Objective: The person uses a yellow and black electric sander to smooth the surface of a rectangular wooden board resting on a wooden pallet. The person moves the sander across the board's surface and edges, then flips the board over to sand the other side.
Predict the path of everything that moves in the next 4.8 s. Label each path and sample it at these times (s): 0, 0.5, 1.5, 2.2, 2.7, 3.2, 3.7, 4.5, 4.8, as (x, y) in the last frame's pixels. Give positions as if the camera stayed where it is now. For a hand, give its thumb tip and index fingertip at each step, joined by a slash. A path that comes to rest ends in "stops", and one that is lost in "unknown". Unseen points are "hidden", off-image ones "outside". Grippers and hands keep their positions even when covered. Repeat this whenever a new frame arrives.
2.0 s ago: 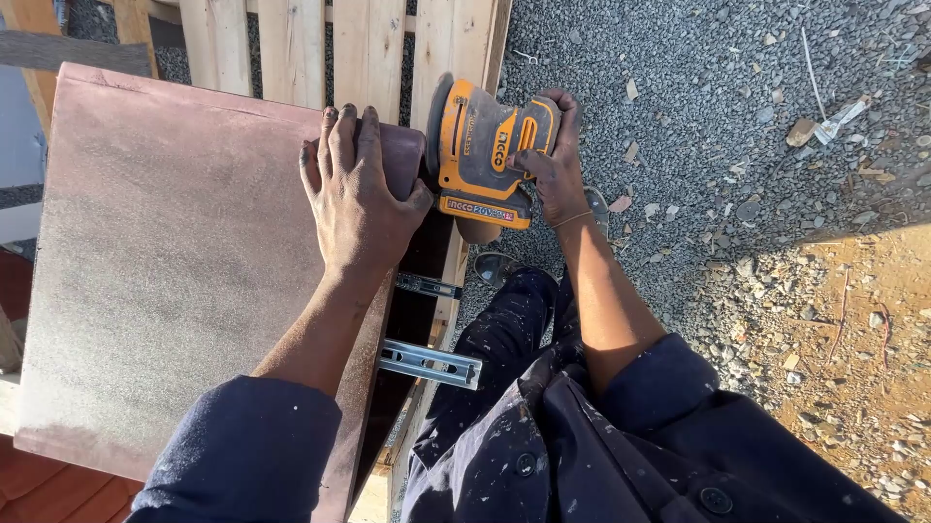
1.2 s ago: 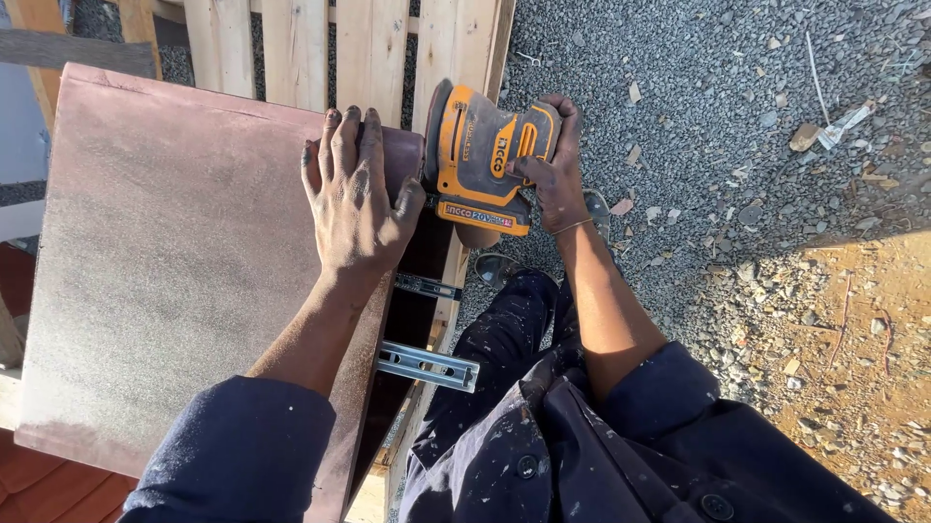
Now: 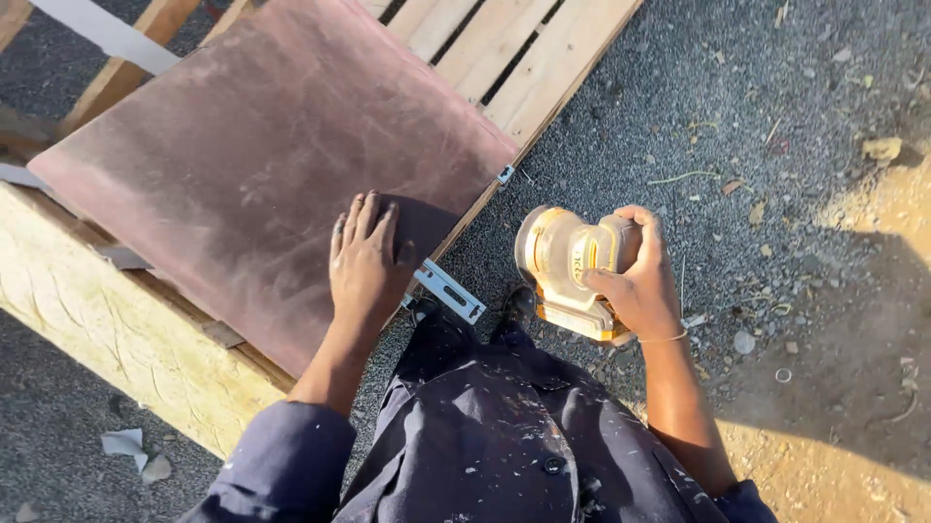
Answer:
yellow and black electric sander: (575, 269) (462, 279) (415, 153) outside outside (487, 67) (467, 113) (482, 150) (533, 47)
reddish-brown wooden cabinet with drawer slides: (276, 182) (304, 177) (311, 164) (383, 74) (435, 58) (469, 46) (475, 19) (465, 18) (467, 7)
left hand: (412, 249)/(394, 209) (266, 298)/(214, 281) (347, 202)/(259, 157) outside outside (412, 126)/(361, 146) (478, 218)/(474, 211) (432, 192)/(445, 176) (470, 163)/(469, 154)
right hand: (587, 277)/(620, 220) (473, 296)/(489, 200) (416, 150)/(418, 46) outside outside (483, 93)/(464, 30) (483, 130)/(439, 56) (499, 158)/(444, 99) (553, 59)/outside

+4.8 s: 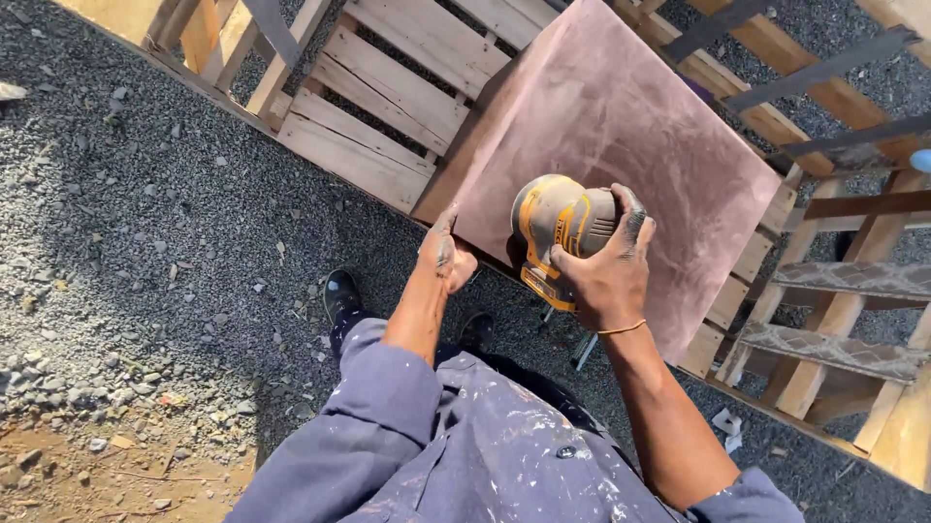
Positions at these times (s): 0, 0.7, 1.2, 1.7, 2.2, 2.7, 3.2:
yellow and black electric sander: (560, 232) (683, 348) (649, 442) (567, 406) (547, 351) (567, 363) (588, 375)
reddish-brown wooden cabinet with drawer slides: (604, 182) (661, 213) (693, 253) (692, 236) (696, 221) (718, 236) (719, 248)
left hand: (457, 201)/(467, 200) (605, 293)/(546, 314) (652, 312)/(718, 243) (668, 308)/(697, 307) (660, 303)/(678, 311) (669, 322)/(697, 326) (664, 319)/(694, 326)
right hand: (552, 253)/(610, 185) (685, 364)/(767, 309) (652, 460)/(719, 460) (578, 433)/(615, 446) (548, 383)/(573, 399) (569, 397)/(594, 410) (582, 405)/(610, 427)

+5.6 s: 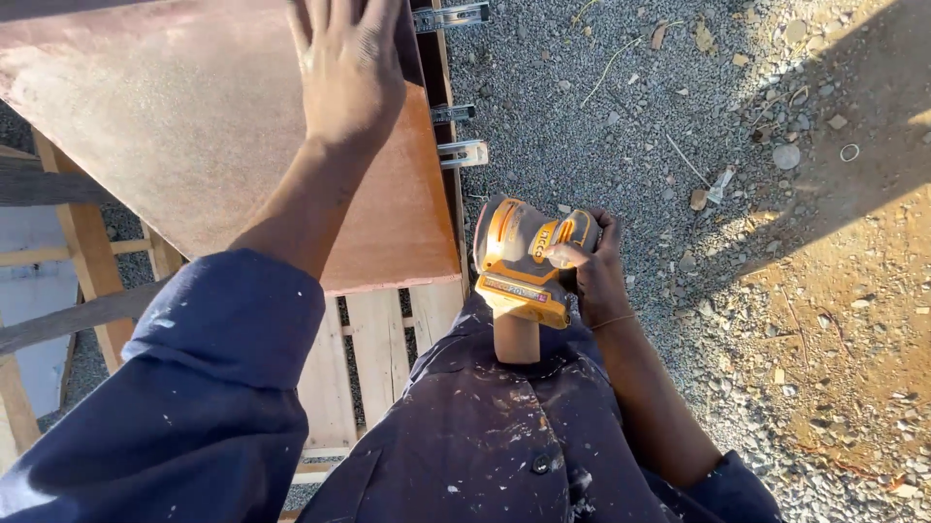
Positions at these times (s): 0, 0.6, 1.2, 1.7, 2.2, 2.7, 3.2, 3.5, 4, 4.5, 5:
yellow and black electric sander: (528, 264) (524, 300) (521, 305) (507, 304) (492, 307) (492, 303) (493, 302) (494, 301) (500, 308) (505, 305) (496, 300)
reddish-brown wooden cabinet with drawer slides: (233, 131) (284, 155) (303, 153) (313, 163) (307, 161) (314, 160) (319, 158) (316, 158) (319, 155) (309, 155) (308, 156)
left hand: (384, 18)/outside (444, 204)/(428, 151) (424, 152)/(421, 153) (419, 181)/(399, 140) (407, 171)/(405, 152) (412, 177)/(400, 141) (412, 175)/(402, 146) (406, 166)/(403, 142) (405, 163)/(400, 140) (411, 174)/(404, 144) (402, 160)/(400, 138)
right hand: (554, 251)/(583, 220) (545, 275)/(554, 253) (536, 283)/(547, 266) (525, 277)/(524, 258) (514, 272)/(516, 264) (516, 268)/(518, 255) (515, 268)/(513, 252) (513, 272)/(514, 254) (516, 280)/(514, 261) (523, 279)/(522, 262) (514, 272)/(516, 252)

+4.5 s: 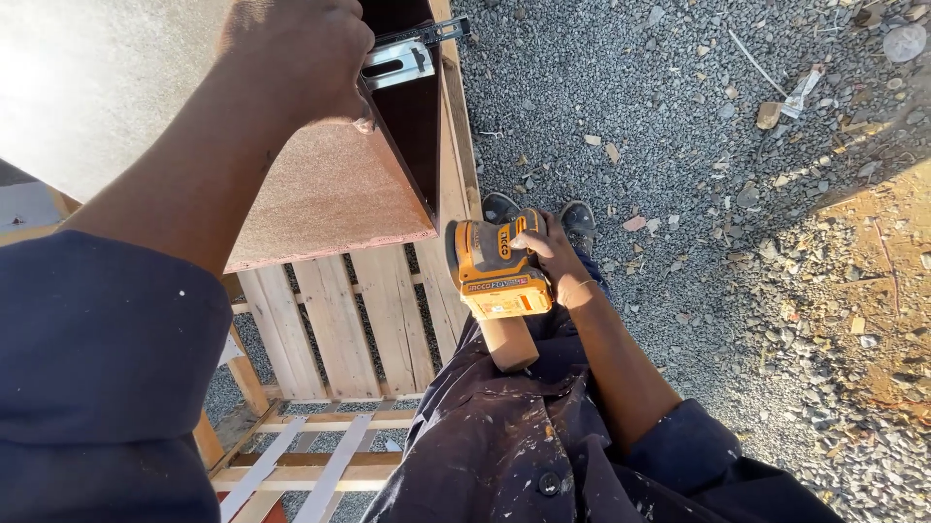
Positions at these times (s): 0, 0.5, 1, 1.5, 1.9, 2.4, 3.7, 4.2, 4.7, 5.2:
yellow and black electric sander: (498, 270) (489, 264) (486, 251) (476, 273) (487, 261) (487, 253) (471, 209) (483, 211) (485, 225) (551, 177)
reddish-brown wooden cabinet with drawer slides: (218, 109) (218, 110) (216, 107) (213, 103) (216, 111) (218, 113) (172, 95) (154, 85) (162, 72) (193, 87)
left hand: (359, 120)/(342, 80) (344, 103)/(338, 74) (353, 114)/(340, 79) (358, 121)/(342, 73) (341, 103)/(331, 82) (344, 104)/(336, 69) (376, 105)/(358, 72) (383, 111)/(366, 84) (425, 56)/(430, 32) (453, 51)/(410, 27)
right hand: (516, 240)/(521, 217) (507, 231)/(515, 204) (506, 218)/(515, 193) (485, 244)/(494, 214) (507, 226)/(514, 206) (506, 220)/(513, 201) (496, 180)/(504, 142) (502, 176)/(506, 141) (506, 196)/(522, 144) (546, 170)/(633, 35)

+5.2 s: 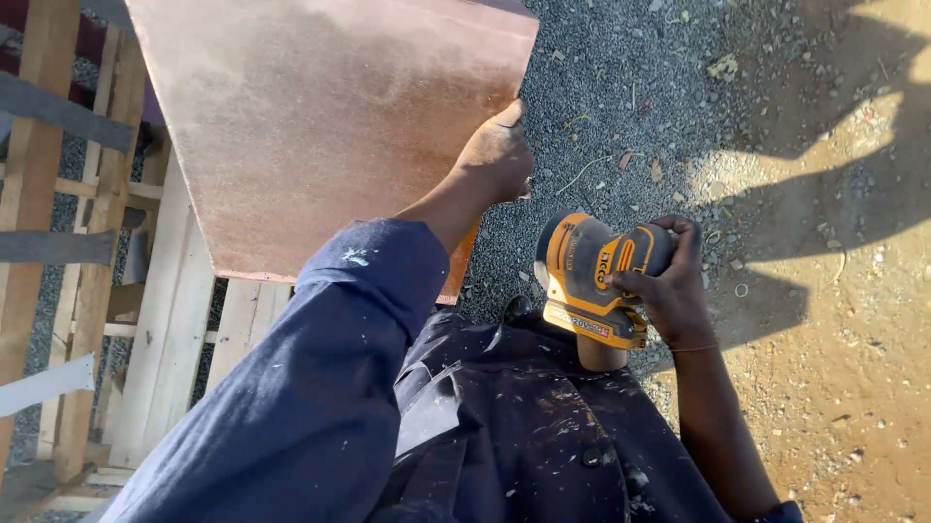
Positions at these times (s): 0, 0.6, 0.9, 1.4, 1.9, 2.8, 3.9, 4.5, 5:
yellow and black electric sander: (599, 279) (656, 139) (537, 129) (447, 121) (375, 139) (447, 257) (459, 272) (440, 252) (428, 253)
reddish-brown wooden cabinet with drawer slides: (335, 131) (357, 127) (356, 154) (299, 189) (341, 89) (348, 116) (325, 106) (341, 129) (339, 130)
left hand: (531, 190)/(507, 166) (546, 152)/(567, 131) (540, 183)/(541, 170) (382, 220)/(387, 194) (361, 124)/(297, 165) (437, 264)/(380, 297) (433, 282)/(417, 325) (396, 280)/(411, 300) (450, 300)/(434, 296)
right hand: (607, 273)/(658, 224) (672, 160)/(650, 42) (568, 165)/(501, 61) (436, 198)/(365, 136) outside (396, 96)/(333, 65) (405, 180)/(357, 182) (488, 235)/(407, 276) (474, 266)/(427, 313)

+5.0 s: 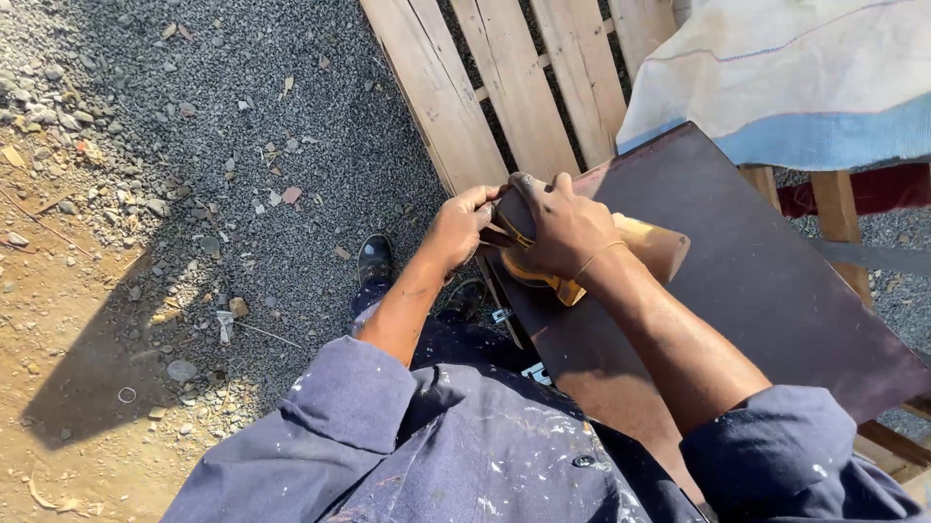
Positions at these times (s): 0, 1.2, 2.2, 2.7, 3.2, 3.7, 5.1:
yellow and black electric sander: (560, 244) (542, 249) (539, 213) (562, 204) (536, 243) (602, 210) (679, 189)
reddish-brown wooden cabinet with drawer slides: (713, 298) (681, 317) (693, 315) (676, 312) (688, 314) (683, 321) (671, 329)
left hand: (484, 206)/(497, 198) (474, 242)/(489, 235) (457, 244)/(494, 242) (469, 242)/(493, 242) (460, 249)/(495, 246) (502, 254)/(492, 249) (502, 253)/(506, 251)
right hand: (511, 260)/(518, 186) (529, 263)/(522, 174) (524, 217)/(525, 138) (549, 213)/(560, 130) (507, 255)/(512, 171) (587, 220)/(614, 135) (656, 192)/(706, 125)

